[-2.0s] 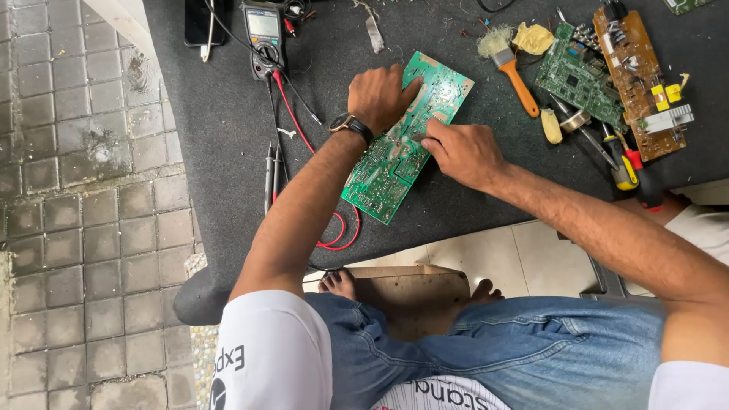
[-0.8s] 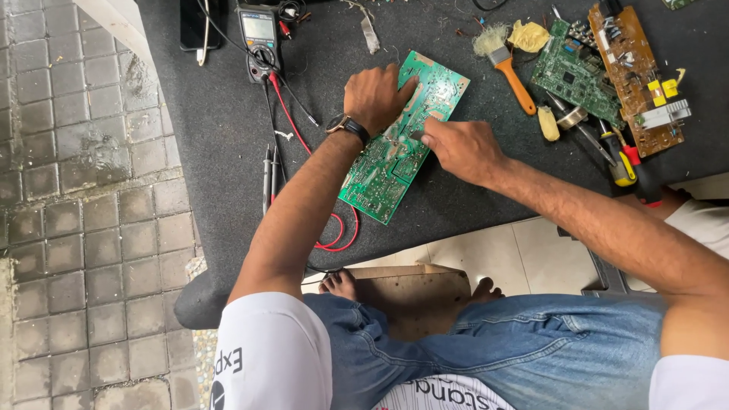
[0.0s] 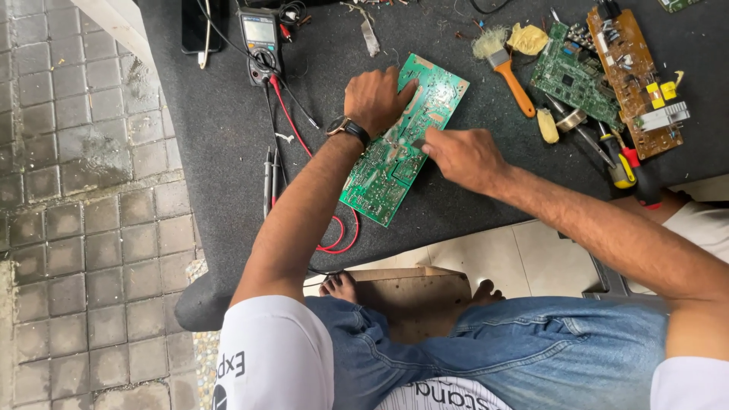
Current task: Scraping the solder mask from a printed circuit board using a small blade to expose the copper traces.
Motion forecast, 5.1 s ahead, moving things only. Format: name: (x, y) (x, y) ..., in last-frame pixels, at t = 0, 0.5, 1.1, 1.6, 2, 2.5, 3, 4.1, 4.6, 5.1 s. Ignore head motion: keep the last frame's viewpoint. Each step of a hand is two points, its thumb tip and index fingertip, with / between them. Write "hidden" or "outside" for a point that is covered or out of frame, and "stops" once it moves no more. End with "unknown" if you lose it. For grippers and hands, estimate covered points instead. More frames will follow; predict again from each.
right hand: (425, 147)/(439, 150) (425, 146)/(439, 153) (424, 149)/(439, 154) (430, 151)/(429, 152) (430, 145)/(434, 151) (429, 146)/(431, 149) (432, 146)/(424, 142) (425, 150)/(439, 151) (428, 146)/(419, 140) (425, 147)/(438, 146)

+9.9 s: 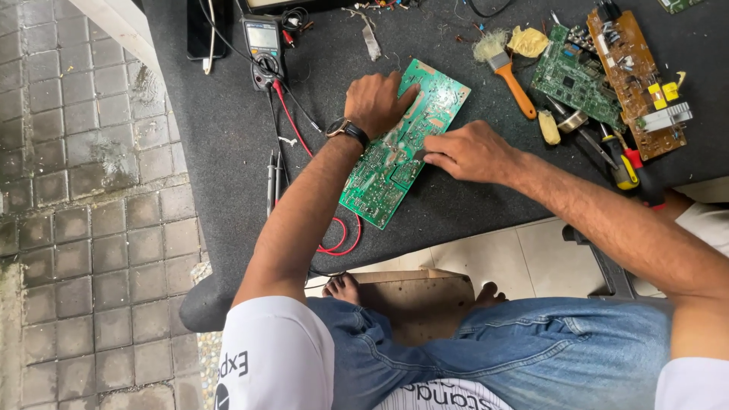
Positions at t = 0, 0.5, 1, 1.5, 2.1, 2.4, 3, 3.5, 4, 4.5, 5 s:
small scraping blade: (419, 155) (418, 158) (419, 159) (420, 157) (421, 156) (420, 155) (421, 153) (419, 151) (418, 153) (418, 150) (441, 139)
right hand: (425, 158)/(437, 154) (424, 161)/(438, 157) (425, 160)/(436, 157) (427, 159)/(438, 155) (428, 156)/(439, 152) (428, 157)/(441, 152) (429, 156)/(442, 151) (427, 154)/(439, 148) (425, 155)/(436, 148) (426, 153)/(437, 146) (447, 143)/(448, 140)

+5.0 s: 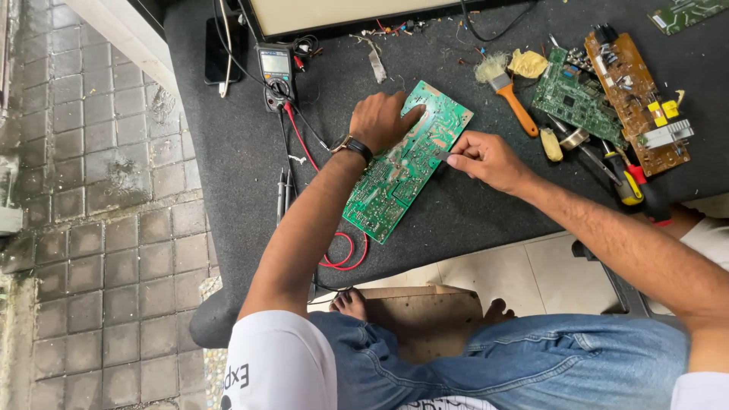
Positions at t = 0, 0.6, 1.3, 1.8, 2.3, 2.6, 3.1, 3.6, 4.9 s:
long green circuit board: (408, 162) (441, 55) (433, 61) (439, 34) (428, 39) (414, 99) (410, 128) stops
left hand: (426, 106)/(399, 115) (434, 57)/(416, 68) (452, 27)/(406, 42) (427, 32)/(425, 27) (433, 53)/(419, 47) (418, 87)/(405, 92) (412, 142)/(418, 135) (415, 147)/(420, 143) (417, 136)/(416, 140)

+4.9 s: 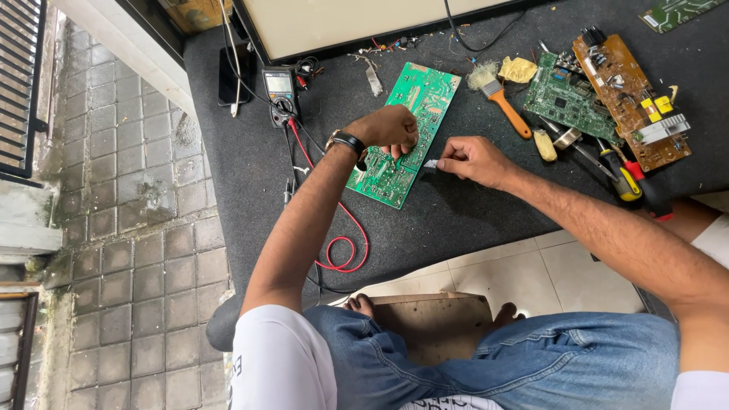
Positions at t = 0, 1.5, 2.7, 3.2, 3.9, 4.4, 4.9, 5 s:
long green circuit board: (404, 136) (413, 134) (405, 127) (405, 127) (405, 130) (401, 99) (419, 50) (413, 53)

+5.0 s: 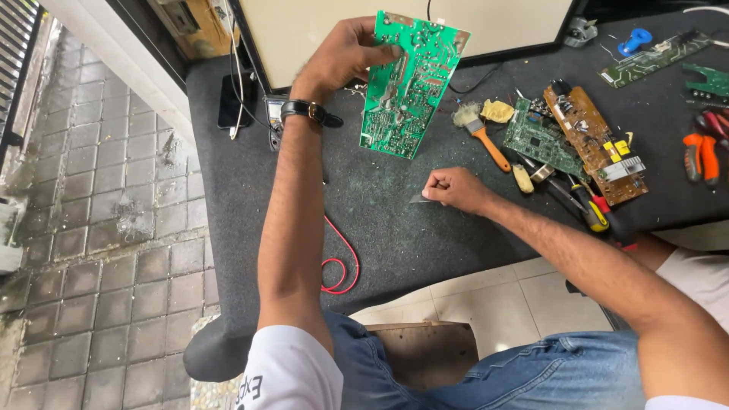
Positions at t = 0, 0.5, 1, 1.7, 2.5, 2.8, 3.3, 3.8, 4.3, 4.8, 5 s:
long green circuit board: (408, 89) (399, 98) (395, 173) (399, 180) stops
small scraping blade: (419, 198) (423, 207) stops
left hand: (400, 51)/(403, 45) (397, 40)/(394, 52) (408, 140)/(398, 129) (390, 191)/(378, 166) (391, 185)/(382, 166) (388, 183)/(384, 168) (388, 186)/(372, 173) (388, 181)/(389, 170) (396, 184)/(397, 180) (380, 173)/(380, 164) (382, 189)/(379, 168)

